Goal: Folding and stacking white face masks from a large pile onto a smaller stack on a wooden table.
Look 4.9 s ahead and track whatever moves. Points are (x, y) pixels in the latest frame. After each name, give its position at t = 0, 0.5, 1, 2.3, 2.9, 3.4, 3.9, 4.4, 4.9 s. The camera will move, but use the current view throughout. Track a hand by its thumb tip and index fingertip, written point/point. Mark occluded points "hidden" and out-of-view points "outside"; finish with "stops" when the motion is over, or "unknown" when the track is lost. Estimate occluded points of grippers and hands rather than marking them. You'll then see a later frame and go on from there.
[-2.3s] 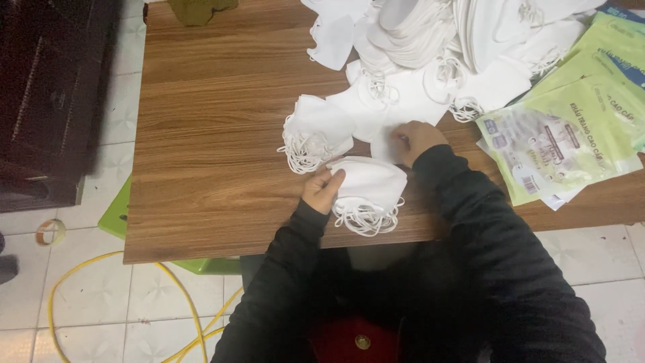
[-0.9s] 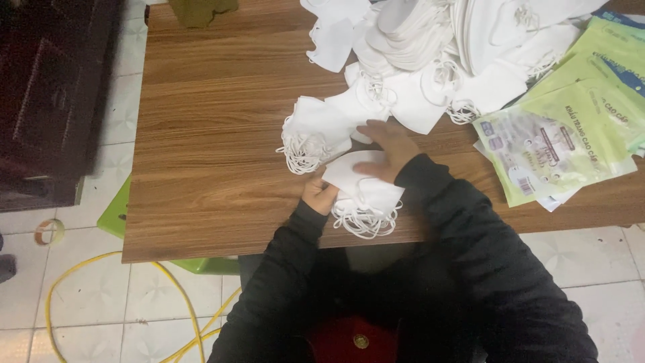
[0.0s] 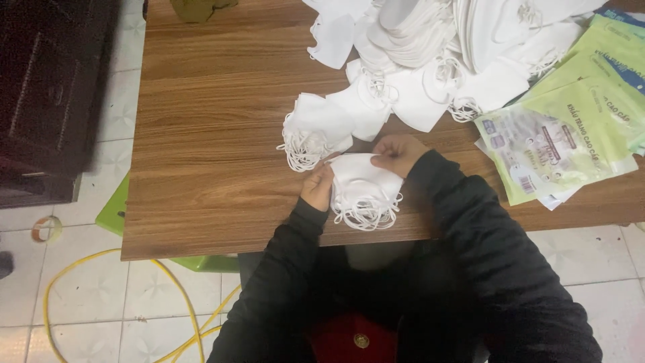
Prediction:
stack of white face masks: (365, 192) (366, 192) (373, 189) (408, 116) (401, 116) stops
white face mask: hidden hidden hidden hidden (401, 129) (363, 178) (363, 181) hidden hidden
left hand: (331, 164)/(342, 158) (343, 170)/(347, 164) (342, 173)/(350, 166) (342, 166)/(344, 165) (340, 163)/(344, 163) (332, 161)/(342, 163) (342, 165)/(348, 164) stops
right hand: (369, 162)/(374, 160) (372, 161)/(373, 163) (369, 176)/(366, 164) (421, 115)/(424, 98) (406, 126)/(407, 96) (365, 169)/(367, 159) (361, 172)/(364, 161) (418, 119)/(431, 95) (418, 120)/(429, 106)

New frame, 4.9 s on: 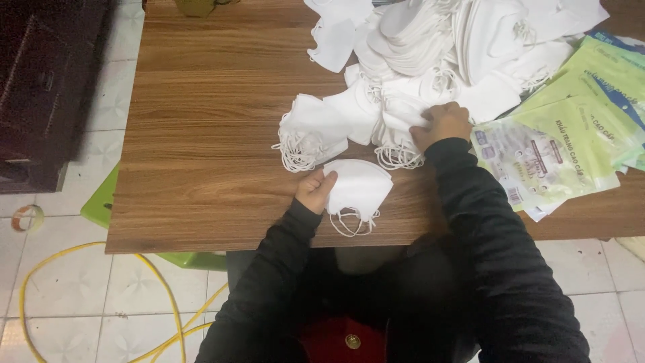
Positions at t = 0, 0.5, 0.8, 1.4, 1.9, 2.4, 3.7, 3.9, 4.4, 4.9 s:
white face mask: (405, 119) (405, 112) (405, 121) (406, 121) (405, 121) (412, 111) (362, 185) hidden hidden hidden
white face mask: hidden hidden hidden hidden hidden hidden hidden hidden (401, 126) (375, 182)
right hand: (415, 130)/(427, 117) (416, 107)/(425, 96) (422, 114)/(427, 103) (422, 120)/(431, 106) (420, 124)/(429, 109) (424, 111)/(428, 107) (373, 139)/(375, 136) (410, 123)/(422, 107) (409, 125)/(417, 108) (365, 169)/(367, 154)

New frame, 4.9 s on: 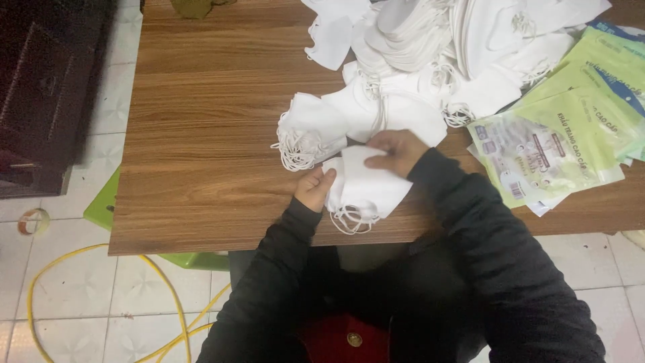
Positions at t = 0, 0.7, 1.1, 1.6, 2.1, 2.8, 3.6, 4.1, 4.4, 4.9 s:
white face mask: (374, 180) (362, 189) hidden hidden hidden hidden hidden hidden hidden hidden
white face mask: hidden hidden hidden hidden (402, 121) (389, 147) (363, 187) hidden hidden hidden
right hand: (363, 167)/(365, 152) (348, 171)/(351, 162) (411, 128)/(430, 98) (415, 128)/(429, 105) (413, 128)/(423, 106) (384, 136)/(390, 130) (357, 178)/(360, 172) (401, 120)/(398, 114) (413, 131)/(427, 110) (414, 111)/(420, 103)

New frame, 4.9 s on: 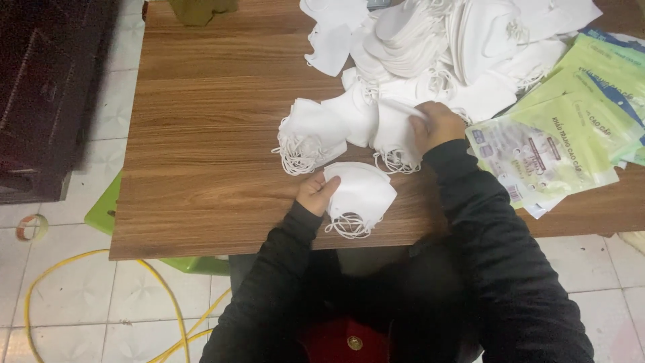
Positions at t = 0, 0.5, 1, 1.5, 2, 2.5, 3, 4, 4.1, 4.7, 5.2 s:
white face mask: (400, 124) (367, 181) (362, 188) hidden hidden hidden hidden hidden hidden hidden hidden
white face mask: hidden hidden hidden hidden hidden (399, 124) (396, 127) (367, 187) (364, 186) hidden hidden
right hand: (412, 116)/(417, 109) (369, 169)/(373, 163) (361, 178)/(366, 171) (395, 139)/(395, 125) (407, 135)/(425, 108) (417, 124)/(421, 113) (402, 137)/(416, 113) (363, 170)/(367, 163) (360, 172)/(365, 165) (362, 153)/(364, 148) (410, 134)/(419, 116)

